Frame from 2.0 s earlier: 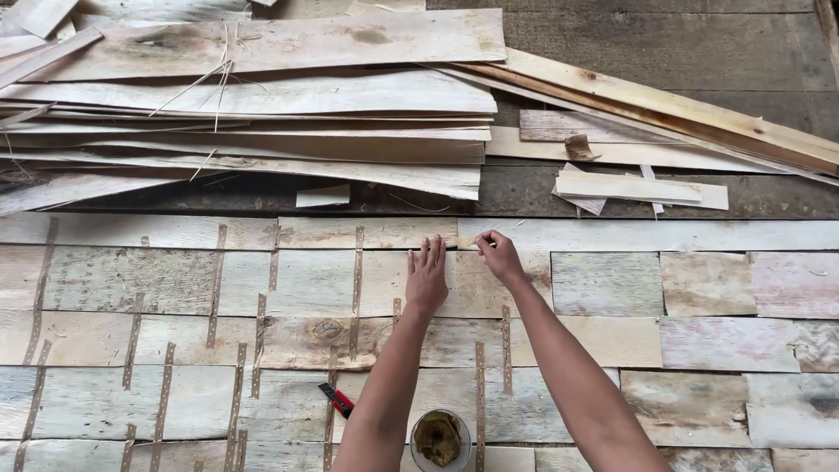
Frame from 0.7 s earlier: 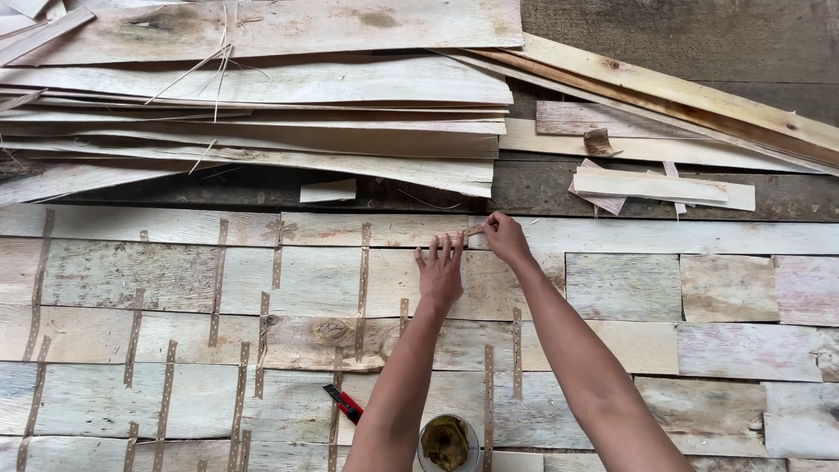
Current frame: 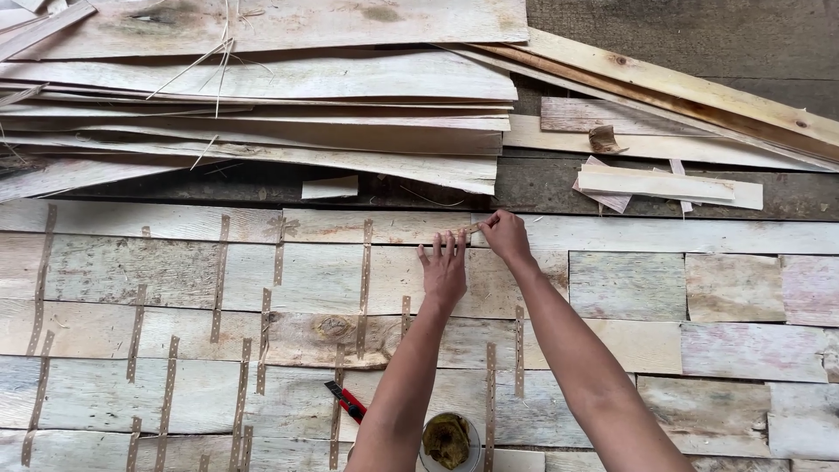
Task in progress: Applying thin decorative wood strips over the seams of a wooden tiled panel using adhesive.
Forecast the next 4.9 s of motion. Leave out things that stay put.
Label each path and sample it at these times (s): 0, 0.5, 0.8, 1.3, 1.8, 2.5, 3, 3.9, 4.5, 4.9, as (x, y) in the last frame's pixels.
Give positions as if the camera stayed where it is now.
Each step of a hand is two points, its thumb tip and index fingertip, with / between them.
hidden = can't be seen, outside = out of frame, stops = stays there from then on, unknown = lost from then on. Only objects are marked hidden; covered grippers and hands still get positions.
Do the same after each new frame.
left hand: (454, 280)/(462, 233) (452, 280)/(463, 236) (453, 283)/(463, 236) (454, 281)/(465, 237) (456, 277)/(467, 236) (459, 269)/(471, 237) (458, 285)/(466, 237) (450, 290)/(449, 285) (376, 399)/(392, 419) (358, 461)/(346, 448)
right hand: (480, 227)/(485, 226) (481, 228)/(497, 216) (483, 239)/(478, 224) (471, 255)/(469, 231) (471, 252)/(471, 229) (472, 251)/(473, 229) (473, 251)/(471, 228) (473, 303)/(478, 306) (479, 376)/(477, 378) (441, 433)/(445, 439)

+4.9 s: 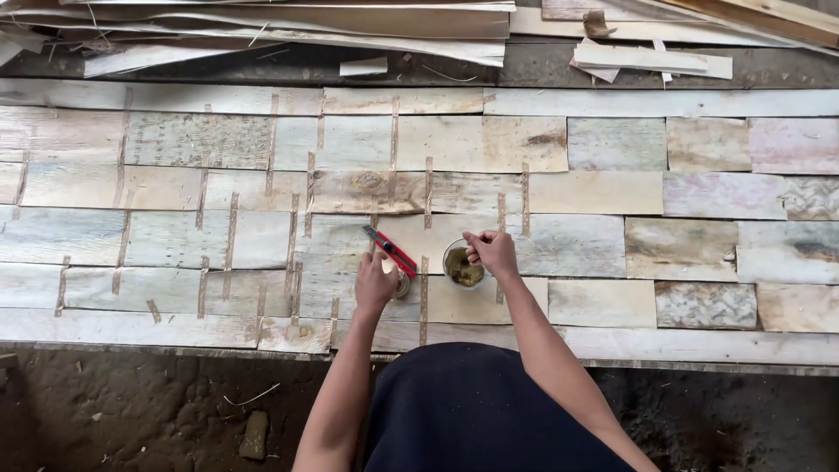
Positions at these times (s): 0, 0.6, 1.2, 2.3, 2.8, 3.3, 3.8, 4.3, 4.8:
roll of brown paper tape: (400, 285) (401, 281) (404, 268) (404, 268) (410, 272) stops
left hand: (396, 269)/(386, 260) (408, 296)/(395, 269) (422, 279)/(411, 247) (414, 283)/(411, 249) (420, 287)/(416, 255) (418, 274)/(421, 262) (418, 276)/(425, 265) (424, 276)/(420, 260) (422, 281)/(425, 269)
right hand: (465, 234)/(468, 244) (447, 277)/(436, 269) (410, 278)/(411, 250) (414, 275)/(417, 264) (420, 273)/(424, 254) (428, 262)/(434, 246) (426, 272)/(430, 249) (420, 280)/(425, 258) (426, 279)/(426, 271)

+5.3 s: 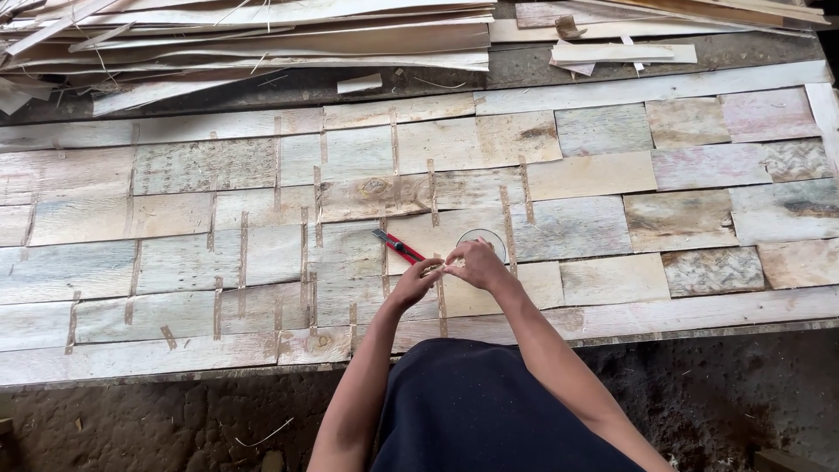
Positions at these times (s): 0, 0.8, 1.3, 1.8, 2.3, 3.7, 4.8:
roll of brown paper tape: (434, 267) (432, 267) (430, 270) (432, 270) (433, 269) (392, 278) (386, 279)
long brown tape strip: hidden hidden hidden hidden hidden (447, 271) (466, 252)
left hand: (445, 273)/(446, 263) (443, 271)/(442, 261) (442, 272)/(437, 267) (443, 273)/(441, 268) (440, 272)/(440, 266) (405, 290)/(392, 267) (441, 252)/(438, 244)
right hand: (444, 270)/(446, 265) (448, 269)/(444, 262) (449, 268)/(447, 264) (444, 274)/(443, 270) (445, 275)/(444, 269) (464, 234)/(474, 222) (488, 258)/(487, 255)

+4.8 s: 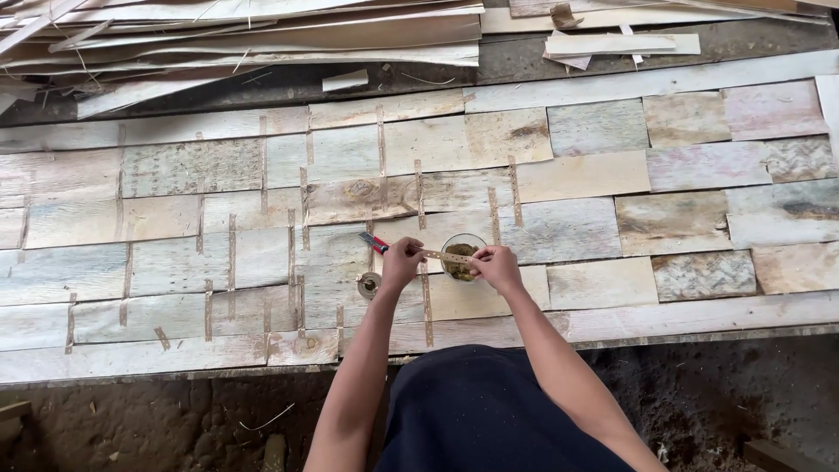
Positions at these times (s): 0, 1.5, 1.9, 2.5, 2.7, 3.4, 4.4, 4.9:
long brown tape strip: (450, 257) (456, 259) (454, 254) (446, 248) (446, 251) (479, 263) (489, 127) (464, 76)
left hand: (426, 256)/(423, 247) (467, 286)/(468, 256) (472, 288)/(472, 254) (472, 290)/(465, 250) (470, 291)/(465, 254) (472, 289)/(464, 249) (439, 168)/(447, 148) (442, 151)/(449, 141)
right hand: (471, 263)/(470, 260) (477, 262)/(473, 271) (476, 264)/(470, 272) (473, 266)/(472, 274) (476, 267)/(478, 271) (492, 265)/(494, 271) (495, 123)/(484, 132) (478, 93)/(468, 101)

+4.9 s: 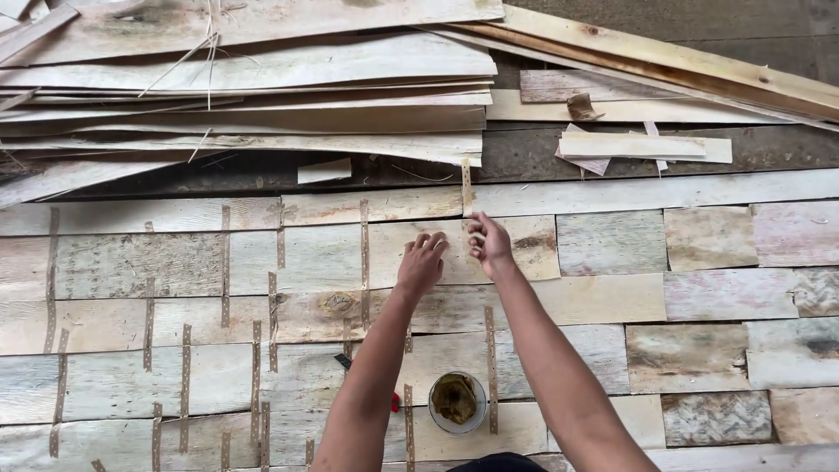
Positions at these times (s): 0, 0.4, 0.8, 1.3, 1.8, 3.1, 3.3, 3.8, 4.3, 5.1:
long brown tape strip: (467, 189) (464, 213) (462, 218) (463, 222) (463, 225) (464, 233) (465, 232) (466, 214) (466, 219) (467, 227)
left hand: (437, 262)/(446, 249) (439, 244)/(447, 230) (436, 233)/(453, 211) (439, 227)/(460, 204) (445, 223)/(462, 203) (446, 233)/(464, 214) (449, 244)/(465, 225) (454, 261)/(469, 231) (469, 279)/(472, 248) (464, 279)/(474, 245)
right hand: (481, 211)/(469, 216) (478, 237)/(465, 241) (476, 241)/(463, 246) (477, 244)/(466, 248) (476, 247)/(464, 250) (483, 256)/(472, 257) (485, 258)/(477, 258) (486, 244)/(470, 219) (474, 239)/(463, 215) (484, 225)/(465, 203)

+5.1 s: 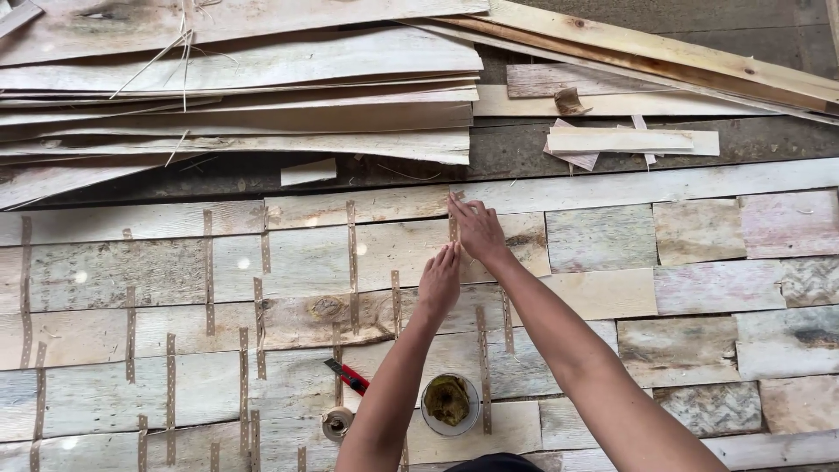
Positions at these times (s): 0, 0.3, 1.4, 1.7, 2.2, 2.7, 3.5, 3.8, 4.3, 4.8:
roll of brown paper tape: (338, 423) (338, 423) (338, 423) (338, 423) (338, 423) (342, 422) (370, 428) (393, 448) (407, 444) (407, 447)
left hand: (450, 280)/(459, 246) (448, 266)/(454, 238) (445, 293)/(451, 273) (422, 324)/(429, 301) (369, 384)/(365, 393) (344, 442)/(338, 407) (383, 446)/(366, 411) (408, 457)/(396, 420) (418, 458)/(413, 415) (417, 460)/(413, 418)
right hand: (468, 225)/(448, 203) (468, 228)/(448, 204) (458, 270)/(452, 249) (460, 305)/(461, 304) (481, 370)/(469, 365) (466, 396)/(467, 380) (463, 409)/(461, 398) (410, 470)/(402, 452) (413, 471)/(413, 450) outside/(415, 449)

